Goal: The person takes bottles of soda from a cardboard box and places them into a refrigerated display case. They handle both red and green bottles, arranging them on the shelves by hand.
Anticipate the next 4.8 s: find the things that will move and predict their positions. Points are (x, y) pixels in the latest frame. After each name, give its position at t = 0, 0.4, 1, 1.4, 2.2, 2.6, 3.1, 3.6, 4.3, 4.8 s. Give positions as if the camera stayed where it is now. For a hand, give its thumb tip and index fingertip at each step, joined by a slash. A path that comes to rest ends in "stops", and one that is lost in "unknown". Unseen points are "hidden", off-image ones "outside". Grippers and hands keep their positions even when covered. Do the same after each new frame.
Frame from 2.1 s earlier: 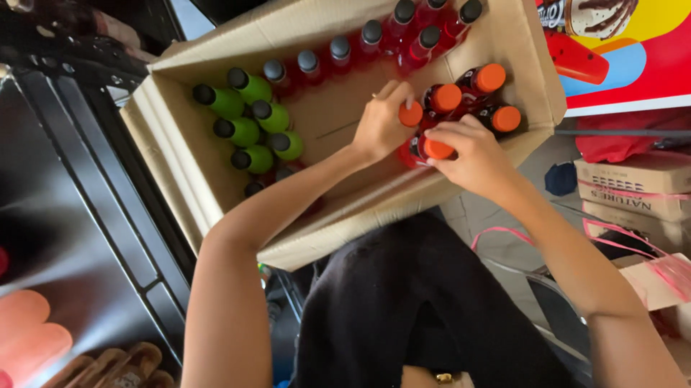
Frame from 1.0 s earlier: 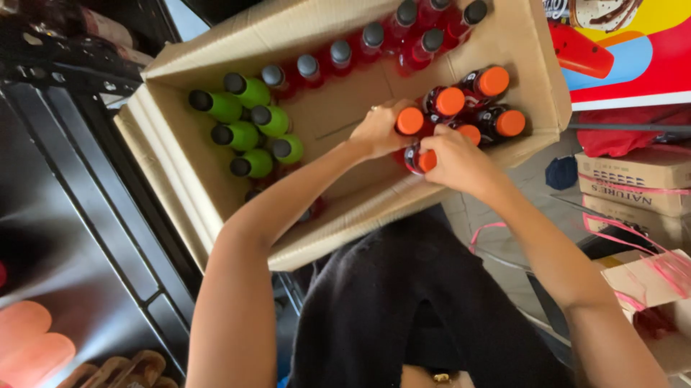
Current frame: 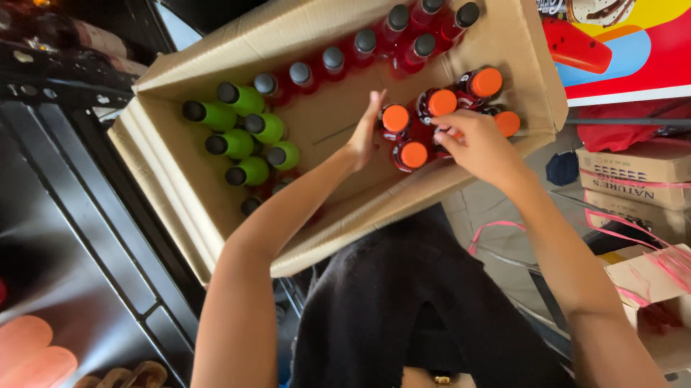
red sports drink bottle with orange cap: (392, 122) (389, 117) (398, 131) (390, 122) (392, 117) (372, 108) (371, 107) (389, 108) (388, 98) (384, 96)
red sports drink bottle with orange cap: (409, 153) (409, 153) (409, 153) (409, 153) (404, 152) (405, 146) (502, 40) (492, 28) (473, 38) (457, 50)
left hand: (373, 93)/(384, 91) (376, 96)/(398, 107) (386, 113)/(404, 112) (381, 103)/(403, 116) (402, 127)/(394, 94) (386, 118)/(371, 93) (386, 117)/(371, 89) (403, 122)/(392, 85) (405, 112)/(390, 77) (402, 107)/(383, 75)
right hand: (437, 139)/(434, 122) (453, 130)/(450, 117) (421, 133)/(417, 120) (394, 138)/(394, 114) (404, 174)/(403, 131) (416, 162)/(416, 136) (545, 64)/(573, 31) (508, 37)/(517, 13) (478, 53)/(479, 25) (470, 62)/(470, 48)

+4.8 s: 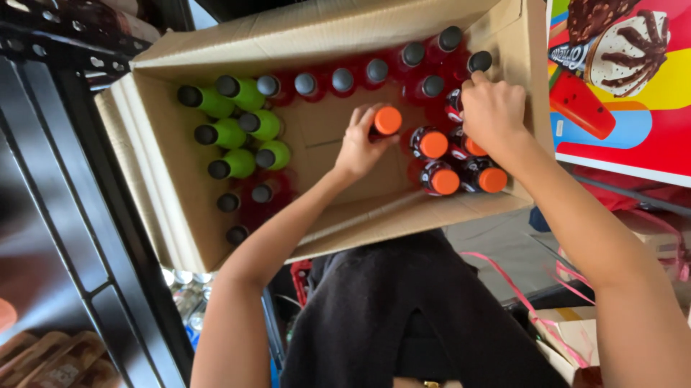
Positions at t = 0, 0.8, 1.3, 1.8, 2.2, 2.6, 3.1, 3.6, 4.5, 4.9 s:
red sports drink bottle with orange cap: (381, 124) (414, 117) (414, 111) (412, 116) (412, 110) (408, 110) (405, 124) (387, 109) (391, 102) (388, 111)
red sports drink bottle with orange cap: (458, 103) (468, 105) (439, 110) stops
left hand: (396, 139)/(385, 104) (426, 132)/(420, 97) (395, 108)/(426, 114) (395, 110)/(425, 112) (393, 108)/(433, 107) (383, 108)/(421, 115) (380, 119)/(421, 123) (365, 103)/(399, 104) (377, 95)/(387, 96) (377, 152)/(382, 146)
right hand: (471, 112)/(474, 98) (460, 118)/(471, 102) (419, 122)/(424, 102) (421, 127)/(419, 99) (415, 123)/(419, 97) (490, 60)/(530, 22) (504, 92)/(511, 81) (484, 62)/(490, 53) (389, 125)/(392, 93) (385, 128)/(391, 94)

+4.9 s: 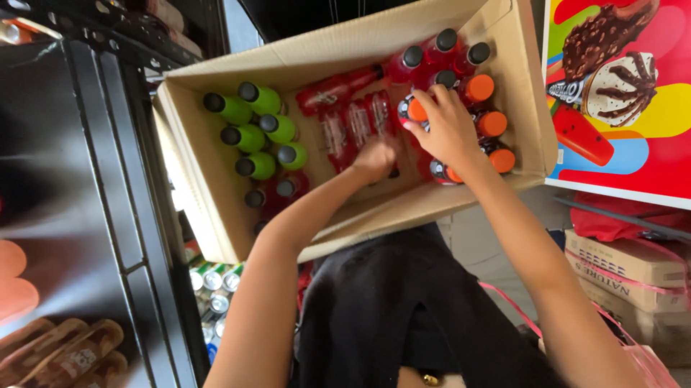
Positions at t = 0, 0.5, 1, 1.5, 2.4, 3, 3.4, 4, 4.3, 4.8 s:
slim red soda bottle with dark cap: (335, 91) (335, 91) (335, 91) (335, 91) (335, 91) (335, 91) (329, 95) (304, 121) (256, 126) (198, 170)
slim red soda bottle with dark cap: (335, 136) (335, 136) (335, 136) (335, 136) (335, 136) (327, 147) stops
slim red soda bottle with dark cap: (360, 124) (360, 124) (360, 124) (360, 124) (361, 127) (387, 153) (386, 147) (382, 146) (384, 157) (384, 157)
slim red soda bottle with dark cap: (382, 119) (377, 119) (383, 91) (380, 94) (380, 94) (380, 94) (380, 94) (380, 94) (361, 101) (323, 115)
left hand: (391, 161)/(396, 156) (385, 159)/(400, 150) (389, 101)/(395, 77) (375, 124)/(360, 95) (375, 140)/(380, 119) (348, 137)/(353, 129) (359, 91)/(366, 67) (348, 85)/(377, 63) (312, 83)/(323, 68) (294, 97)/(297, 90)
right hand: (407, 126)/(415, 94) (443, 97)/(446, 86) (448, 94)/(449, 84) (409, 128)/(411, 98) (390, 131)/(393, 105) (378, 148)/(373, 135) (390, 179)/(385, 167) (376, 172)/(362, 149) (380, 109)/(374, 100) (352, 108)/(349, 103)

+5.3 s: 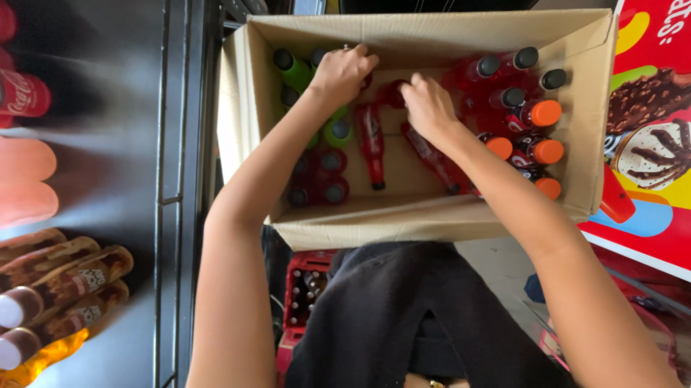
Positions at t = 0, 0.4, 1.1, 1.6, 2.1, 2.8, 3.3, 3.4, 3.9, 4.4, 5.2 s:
red sports drink bottle with orange cap: (472, 116) (472, 116) (415, 114) (424, 63) (428, 68) (428, 68) (428, 68) (426, 72) (380, 71) (396, 71) (391, 66)
slim red soda bottle with dark cap: (361, 73) (357, 70) (353, 62) (351, 62) (351, 59) (356, 59) (359, 56) (357, 60) hidden hidden hidden
slim red soda bottle with dark cap: (428, 154) (428, 154) (428, 154) (428, 154) (428, 154) (407, 140) (415, 147) stops
slim red soda bottle with dark cap: (395, 94) (386, 87) (374, 93) (374, 93) (374, 93) (412, 128) (426, 121) (438, 116) stops
left hand: (361, 76)/(370, 64) (350, 70)/(362, 60) (357, 67)/(364, 58) (357, 66)/(363, 58) (355, 62)/(363, 54) (359, 64)/(363, 55) (358, 64)/(362, 55) (357, 64)/(361, 55) (355, 63)/(361, 59) (394, 82)/(404, 54) (397, 76)/(414, 54)
right hand: (413, 100)/(408, 96) (400, 104)/(391, 95) (404, 126)/(395, 117) (428, 79)/(438, 45) (416, 105)/(407, 93) (423, 177)/(415, 153) (437, 138)/(435, 106) (431, 111)/(436, 72) (392, 83)/(384, 48) (390, 94)/(409, 56) (367, 182)/(362, 165)

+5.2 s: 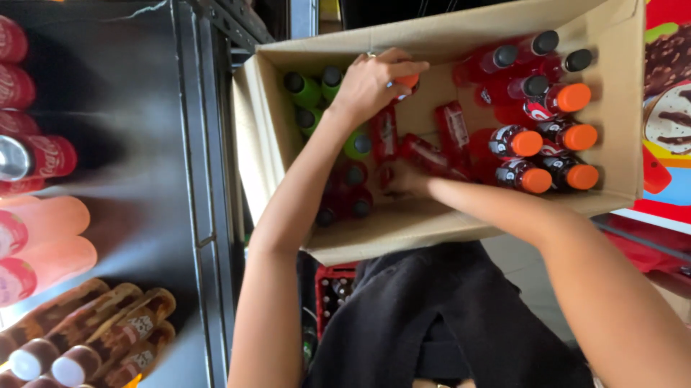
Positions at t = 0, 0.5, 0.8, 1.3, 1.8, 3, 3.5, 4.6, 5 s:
red sports drink bottle with orange cap: (509, 141) (509, 141) (509, 141) (508, 138) (506, 118) (408, 132) (408, 132) (409, 112) (409, 113)
slim red soda bottle with dark cap: (384, 140) (382, 118) (381, 114) (377, 109) (379, 108) (381, 112) (382, 113) hidden hidden
slim red soda bottle with dark cap: (431, 157) (431, 157) (431, 157) (431, 157) (431, 157) (431, 157) (429, 159) (427, 154) (409, 154)
left hand: (408, 90)/(424, 65) (385, 90)/(419, 78) (378, 107)/(414, 84) (377, 123)/(417, 78) (377, 123)/(418, 76) (379, 128)/(421, 67) (379, 128)/(422, 65) (410, 131)/(431, 59) (408, 133)/(433, 60)
right hand: (385, 192)/(378, 175) (383, 105)/(383, 105) (376, 102)/(374, 93) (477, 151)/(487, 114) (520, 142)/(515, 109) (430, 160)/(425, 105) (418, 179)/(440, 123) (446, 170)/(434, 143) (419, 169)/(427, 162)

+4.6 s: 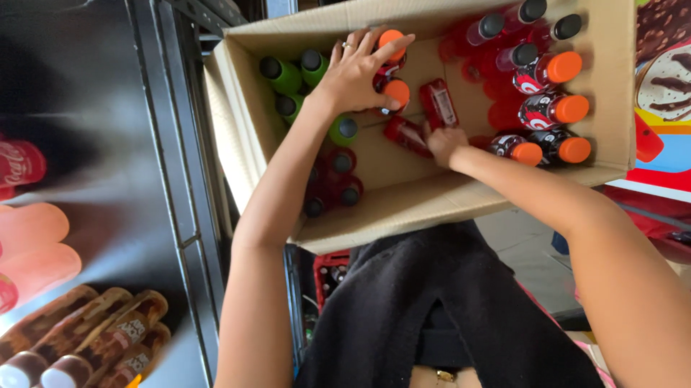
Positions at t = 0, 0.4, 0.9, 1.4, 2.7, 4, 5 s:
red sports drink bottle with orange cap: (509, 149) (509, 149) (509, 149) (509, 149) (409, 129) stops
slim red soda bottle with dark cap: (413, 137) (394, 139) (375, 124) stops
slim red soda bottle with dark cap: (439, 109) (439, 109) (439, 109) (439, 109) (439, 109) (439, 109) (401, 171)
left hand: (393, 115)/(409, 38) (391, 117)/(411, 39) (396, 113)/(413, 62) (394, 126)/(409, 55) (393, 134)/(410, 47) stops
right hand: (434, 152)/(421, 125) (407, 153)/(414, 145) (380, 111)/(369, 107) (438, 151)/(438, 132) (412, 148)/(417, 109) (448, 166)/(446, 156) (408, 180)/(404, 165)

